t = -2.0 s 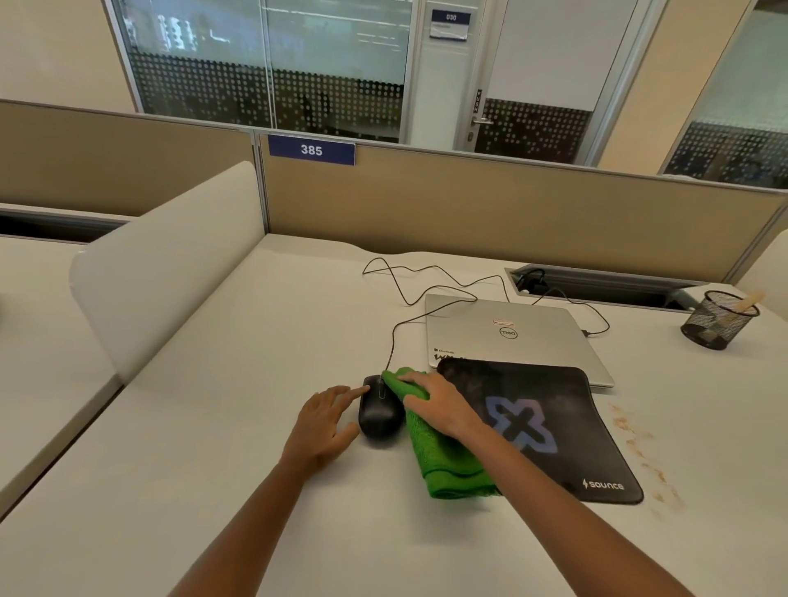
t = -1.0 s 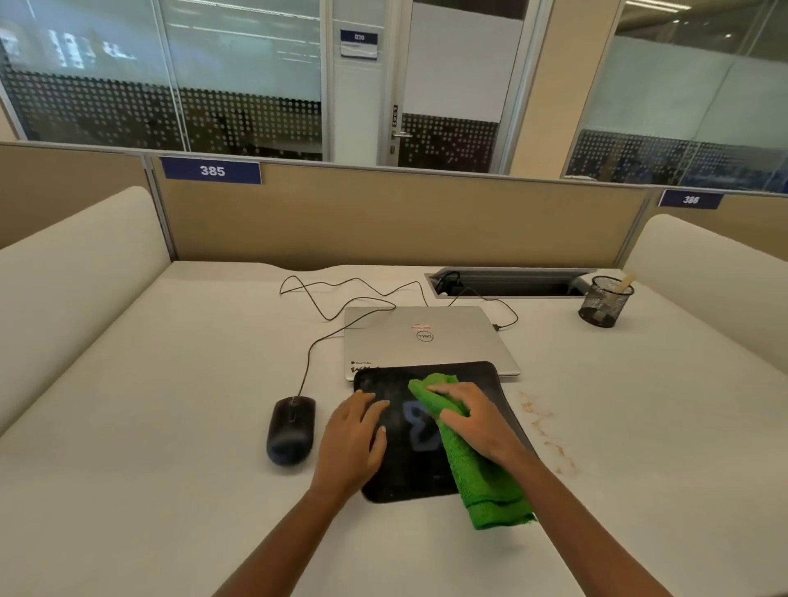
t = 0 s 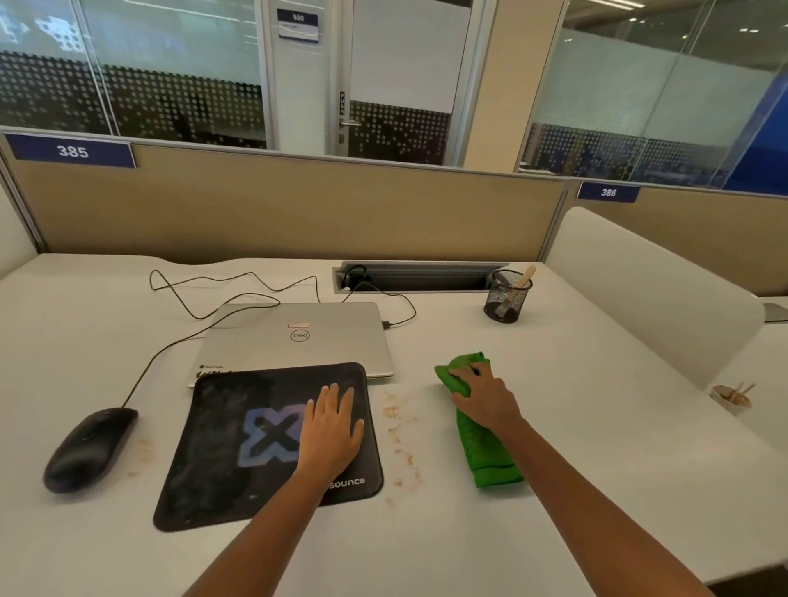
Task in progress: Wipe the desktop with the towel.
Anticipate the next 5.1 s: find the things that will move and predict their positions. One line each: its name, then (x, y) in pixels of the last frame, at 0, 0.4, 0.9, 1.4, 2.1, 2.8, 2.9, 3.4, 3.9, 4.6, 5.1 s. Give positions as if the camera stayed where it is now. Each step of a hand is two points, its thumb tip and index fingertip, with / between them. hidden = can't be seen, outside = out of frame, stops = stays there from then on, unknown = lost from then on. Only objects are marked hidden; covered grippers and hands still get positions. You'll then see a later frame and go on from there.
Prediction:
black mouse pad with X logo: (276, 438) (276, 438) (276, 438) (276, 438) (283, 438) (285, 385) (284, 370) (288, 347) stops
left hand: (360, 414)/(348, 381) (361, 421)/(343, 392) (350, 426)/(333, 399) (278, 412)/(266, 389) (191, 404)/(183, 398) (191, 349)/(193, 345) (193, 337)/(193, 333) (209, 310)/(212, 309) (235, 329)/(217, 308) (359, 459)/(359, 419) (364, 431)/(357, 401)
right hand: (452, 393)/(451, 368) (449, 396)/(453, 371) (448, 396)/(456, 371) (392, 396)/(386, 383) (363, 397)/(373, 395) (366, 340)/(371, 341) (363, 327)/(365, 331) (359, 314)/(362, 317) (360, 335)/(361, 327) (441, 399)/(449, 380) (457, 416)/(479, 386)

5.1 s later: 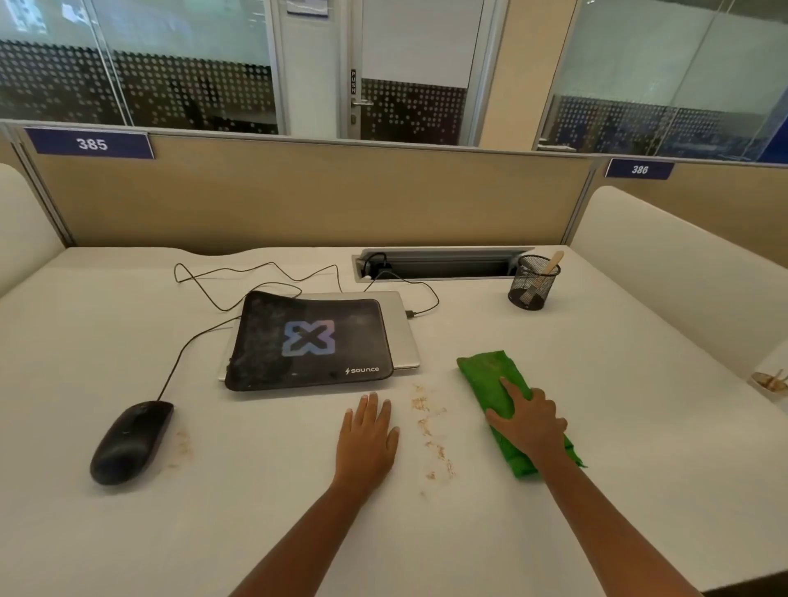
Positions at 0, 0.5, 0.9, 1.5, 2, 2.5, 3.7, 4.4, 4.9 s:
black wired mouse: (130, 442) (130, 442) (130, 442) (147, 429) (62, 419) (86, 429) (150, 426) (138, 440) (138, 440)
green towel: (515, 412) (491, 407) (371, 416) (216, 431) (97, 497) (147, 478) (316, 478) (425, 494) (525, 592)
left hand: (393, 423)/(385, 392) (367, 425)/(356, 396) (258, 416)/(249, 375) (150, 435)/(103, 393) (70, 426)/(14, 392) (98, 432)/(42, 397) (171, 433)/(130, 395) (268, 483)/(279, 440) (314, 492)/(323, 448)
right hand: (487, 407)/(508, 376) (478, 398)/(495, 375) (354, 406)/(370, 374) (197, 420)/(230, 383) (38, 492)/(75, 429) (93, 467)/(126, 417) (290, 447)/(307, 404) (394, 466)/(416, 433) (510, 560)/(535, 524)

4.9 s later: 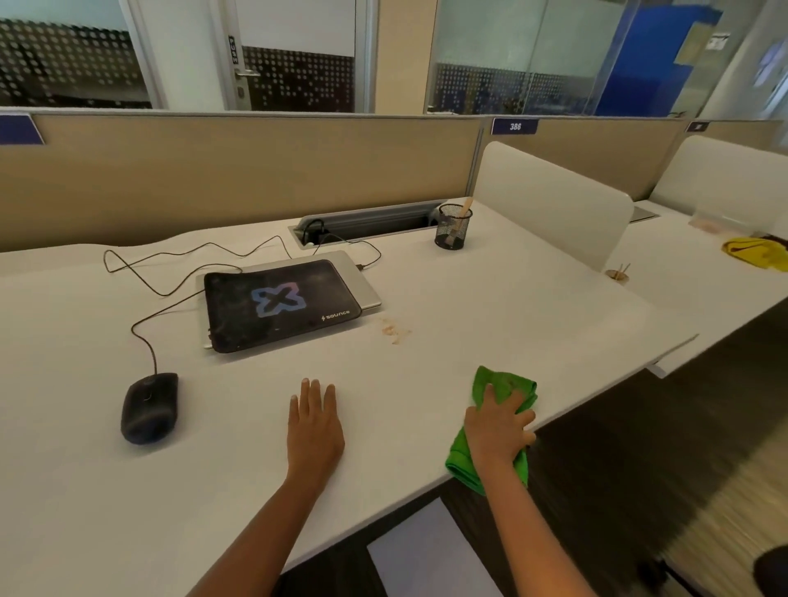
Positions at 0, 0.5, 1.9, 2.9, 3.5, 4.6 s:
green towel: (492, 428) (516, 469) (382, 351) (464, 395) (500, 467) (570, 417)
left hand: (329, 406)/(325, 375) (349, 405)/(346, 373) (342, 358)/(333, 335) (358, 390)/(363, 359) (380, 420)/(384, 388) (397, 413)/(392, 385)
right hand: (480, 408)/(491, 383) (527, 434)/(546, 416) (365, 330)/(382, 310) (456, 369)/(479, 350) (506, 425)/(540, 412) (558, 383)/(563, 362)

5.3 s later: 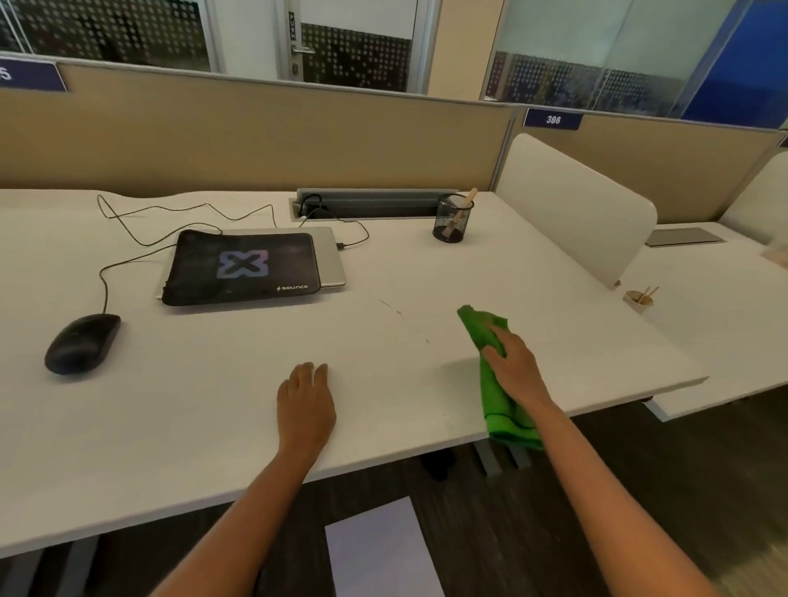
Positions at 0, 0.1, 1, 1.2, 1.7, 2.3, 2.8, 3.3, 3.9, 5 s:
green towel: (500, 379) (508, 363) (440, 313) (429, 308) (414, 324) (429, 386) (432, 435) (440, 475) (536, 408) (461, 481)
left hand: (319, 385)/(318, 358) (318, 382)/(316, 357) (309, 347)/(293, 323) (310, 347)/(294, 322) (310, 347)/(295, 324) (329, 369)/(317, 343) (339, 389)/(332, 361) (337, 399)/(337, 371) (332, 404)/(332, 376) (328, 403)/(331, 377)
right hand: (484, 346)/(486, 320) (491, 335)/(495, 307) (427, 299)/(429, 281) (411, 298)/(409, 275) (399, 323)/(380, 304) (413, 389)/(387, 361) (414, 442)/(384, 405) (429, 480)/(392, 436) (529, 383)/(535, 357) (444, 486)/(420, 450)

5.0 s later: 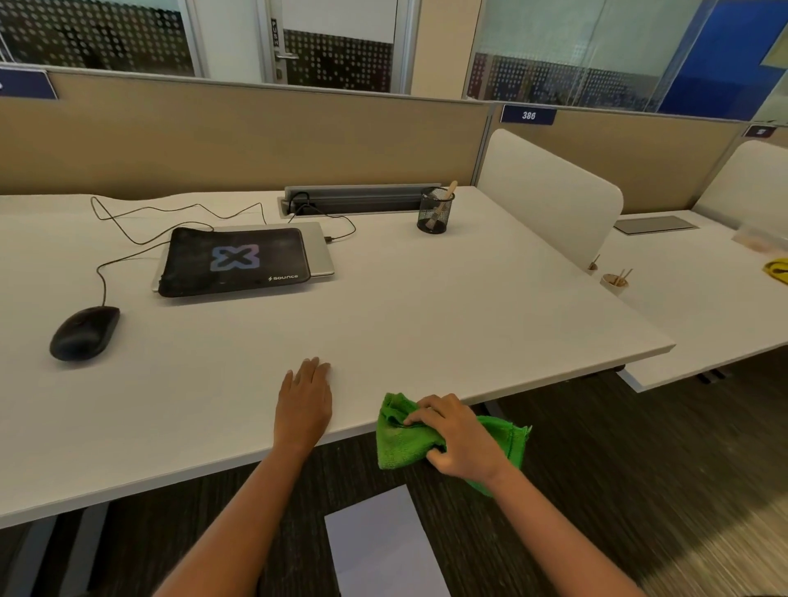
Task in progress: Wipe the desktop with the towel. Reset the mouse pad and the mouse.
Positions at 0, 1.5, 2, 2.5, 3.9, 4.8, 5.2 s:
green towel: (446, 442) (377, 420) (437, 398) (412, 324) (439, 258) (443, 256) (448, 257)
left hand: (320, 379)/(322, 356) (245, 386)/(232, 363) (333, 366)/(327, 351) (392, 300)/(394, 300) (420, 255)/(421, 253) (425, 265)/(422, 255) (409, 278)/(406, 268)
right hand: (430, 447)/(407, 417) (356, 436)/(344, 396) (416, 398)/(417, 356) (393, 307)/(405, 271) (449, 249)/(454, 240) (454, 255)/(457, 244) (418, 271)/(416, 258)

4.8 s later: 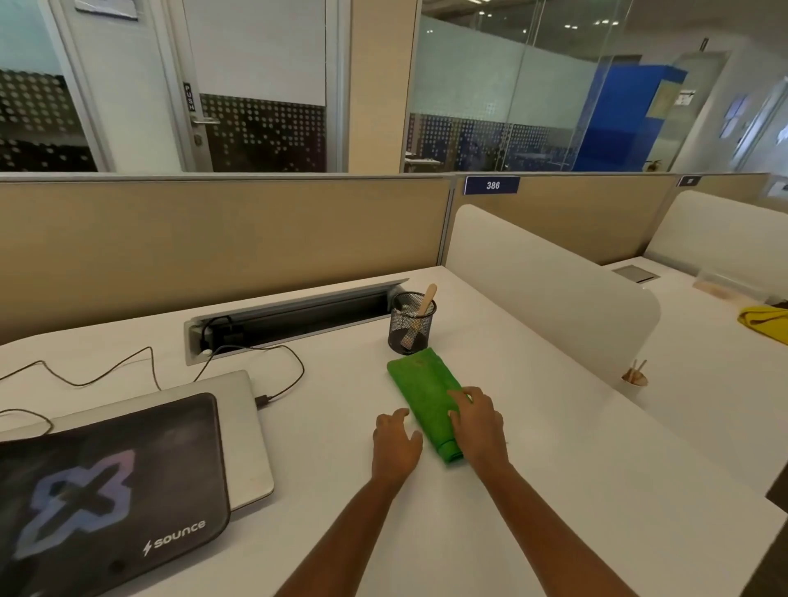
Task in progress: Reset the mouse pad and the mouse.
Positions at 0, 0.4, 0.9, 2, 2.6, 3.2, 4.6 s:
black mouse pad with X logo: (89, 505) (89, 505) (89, 505) (92, 509) (88, 561) outside outside
left hand: (416, 430)/(406, 407) (398, 473)/(391, 445) (285, 568)/(279, 532) outside outside outside outside
right hand: (455, 405)/(454, 383) (412, 460)/(405, 431) (336, 544)/(322, 506) (214, 466)/(227, 464) (229, 493)/(233, 476) outside outside

